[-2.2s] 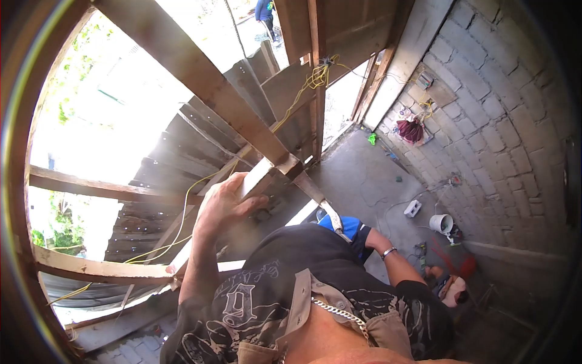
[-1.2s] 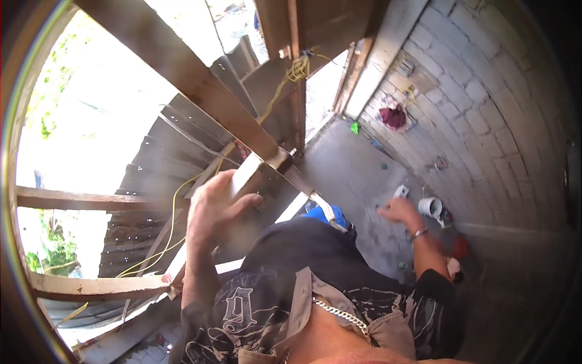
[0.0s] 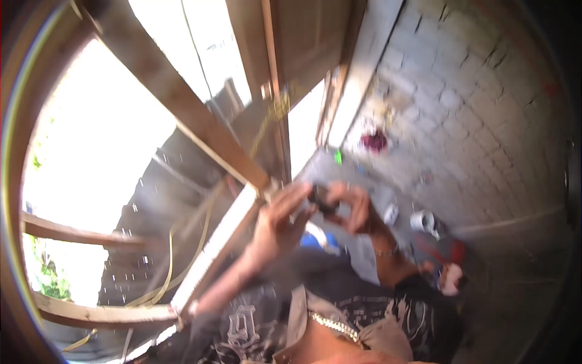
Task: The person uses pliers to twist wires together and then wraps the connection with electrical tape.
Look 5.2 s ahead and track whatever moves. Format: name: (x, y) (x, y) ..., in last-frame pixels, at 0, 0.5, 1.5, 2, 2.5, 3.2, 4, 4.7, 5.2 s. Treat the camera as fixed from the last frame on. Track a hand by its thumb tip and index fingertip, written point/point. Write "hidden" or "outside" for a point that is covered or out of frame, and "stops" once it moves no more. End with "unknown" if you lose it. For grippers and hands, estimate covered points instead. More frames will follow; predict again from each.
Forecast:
black electrical tape roll: (322, 199) (322, 209) (317, 205) (316, 202) (318, 206) (325, 177) (340, 90) outside outside
left hand: (311, 210)/(310, 190) (304, 216)/(302, 202) (294, 204)/(292, 200) (298, 203)/(296, 196) (288, 193)/(285, 189) (306, 190)/(309, 184) (358, 64)/(372, 43) unknown
right hand: (325, 219)/(336, 193) (323, 231)/(331, 213) (319, 226)/(329, 211) (316, 220)/(328, 206) (322, 227)/(328, 212) (305, 185)/(306, 172) (372, 72)/(366, 66) unknown

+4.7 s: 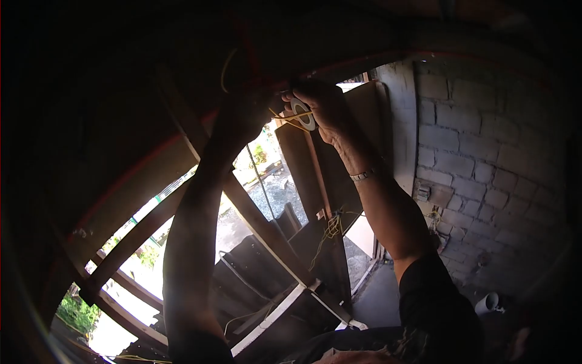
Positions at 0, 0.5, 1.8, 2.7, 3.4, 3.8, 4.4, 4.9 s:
black electrical tape roll: (303, 115) (296, 116) (284, 100) (282, 78) (280, 101) (281, 105) (279, 97) (291, 96)
left hand: (274, 92)/(280, 91) (273, 109)/(283, 100) (271, 91)/(274, 88) (272, 98)/(273, 96) (266, 99)/(266, 97) (271, 97)/(272, 92) (266, 103)/(269, 104) (268, 106)/(273, 97)
right hand: (291, 86)/(288, 86) (275, 90)/(276, 88) (270, 96)/(270, 96) (269, 54)/(282, 73) (287, 94)/(276, 106) (285, 94)/(284, 110) (285, 72)/(288, 97) (298, 77)/(301, 95)

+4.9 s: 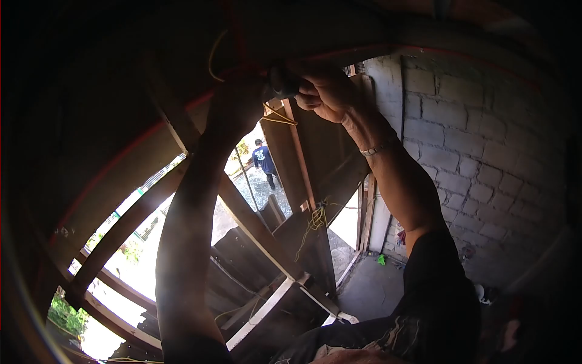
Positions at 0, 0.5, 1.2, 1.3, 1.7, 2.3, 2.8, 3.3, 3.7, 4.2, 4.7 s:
black electrical tape roll: (282, 81) (271, 84) (271, 74) (273, 82) (293, 101) (287, 110) (277, 89) (293, 75) (293, 110) (282, 90) (294, 79)
spliced yellow wires: (266, 105) (264, 104) (268, 106) (267, 106) (268, 108) (270, 110) (270, 109) (275, 112) stops
left hand: (256, 93)/(261, 83) (259, 88)/(263, 76) (267, 96)/(272, 86) (263, 97)/(268, 85) (263, 94)/(265, 87) (265, 101)/(269, 93) (267, 96)/(270, 90) (270, 102)/(274, 100) (267, 98)/(272, 90) (265, 104)/(270, 93) (274, 108)/(278, 100)
right hand: (291, 62)/(293, 81) (281, 60)/(288, 92) (269, 59)/(278, 74) (271, 67)/(274, 83) (301, 82)/(307, 101) (296, 91)/(303, 116) (284, 58)/(283, 91) (295, 54)/(302, 67) (309, 81)/(313, 111) (285, 80)/(285, 82) (298, 52)/(289, 69)

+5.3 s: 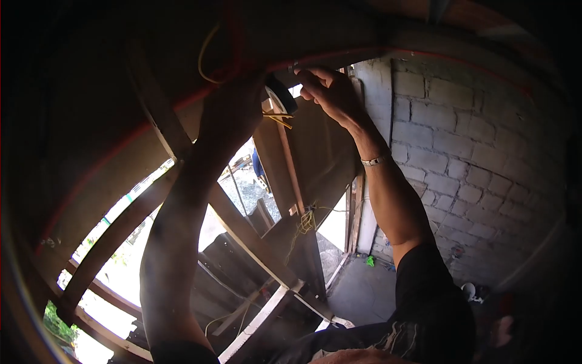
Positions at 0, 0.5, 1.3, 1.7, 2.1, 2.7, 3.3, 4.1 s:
black electrical tape roll: (280, 96) (281, 99) (279, 91) (280, 93) (284, 101) (273, 93) (265, 85) (278, 77)
spliced yellow wires: (266, 113) (264, 113) (255, 109) (255, 111) (256, 111) (262, 113) (258, 108) (263, 113)
left hand: (256, 88)/(266, 70) (256, 96)/(262, 78) (258, 89)/(261, 86) (268, 82)/(267, 78) (262, 90)/(269, 79) (260, 103)/(268, 100) (254, 85)/(256, 80) (264, 101)/(267, 94)
right hand: (295, 71)/(292, 79) (273, 94)/(268, 84) (265, 98)/(270, 73) (266, 115)/(275, 91) (288, 129)/(290, 106) (269, 101)/(275, 94) (272, 67)/(266, 88) (272, 53)/(274, 71)

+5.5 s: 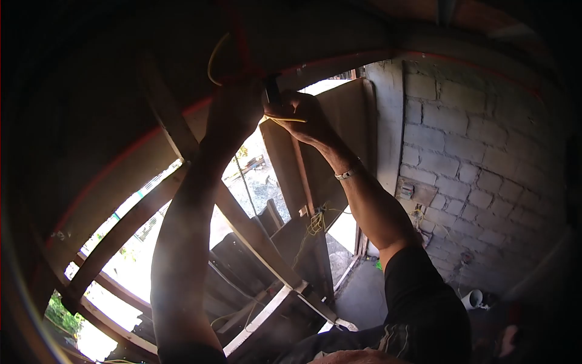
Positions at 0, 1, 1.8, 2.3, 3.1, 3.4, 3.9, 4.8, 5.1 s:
black electrical tape roll: (272, 92) (265, 80) (271, 78) (279, 106) (280, 106) (283, 75) (289, 109) (292, 85) (276, 95)
left hand: (261, 88)/(259, 87) (253, 90)/(256, 87) (267, 99)/(269, 96) (261, 97)/(263, 92) (260, 101)/(268, 86) (270, 103)/(273, 93) (261, 99)/(266, 89) (268, 104)/(274, 99) (262, 96)/(268, 85)
right hand: (265, 107)/(268, 108) (278, 62)/(278, 88) (281, 50)/(272, 75) (280, 99)/(286, 113) (285, 91)/(286, 109) (290, 43)/(280, 63) (293, 99)/(291, 116) (300, 57)/(298, 80) (281, 70)/(287, 100)

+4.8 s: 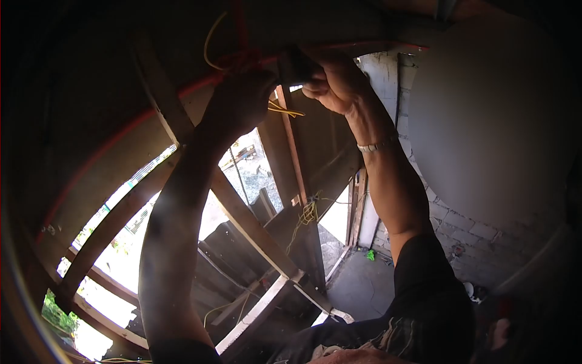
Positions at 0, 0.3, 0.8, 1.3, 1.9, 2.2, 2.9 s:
black electrical tape roll: (295, 67) (276, 79) (278, 57) (283, 76) (288, 86) (295, 97) (320, 196)
left hand: (268, 88)/(274, 83) (262, 79)/(268, 68) (269, 87)/(273, 82) (277, 81)/(278, 72) (265, 74)/(269, 68) (276, 80)/(278, 79) (286, 56)/(271, 61)
right hand: (304, 40)/(301, 63) (282, 54)/(287, 84) (285, 24)/(281, 42) (284, 52)/(278, 67) (270, 78)/(271, 80) (284, 79)/(277, 90) (310, 218)/(301, 194)

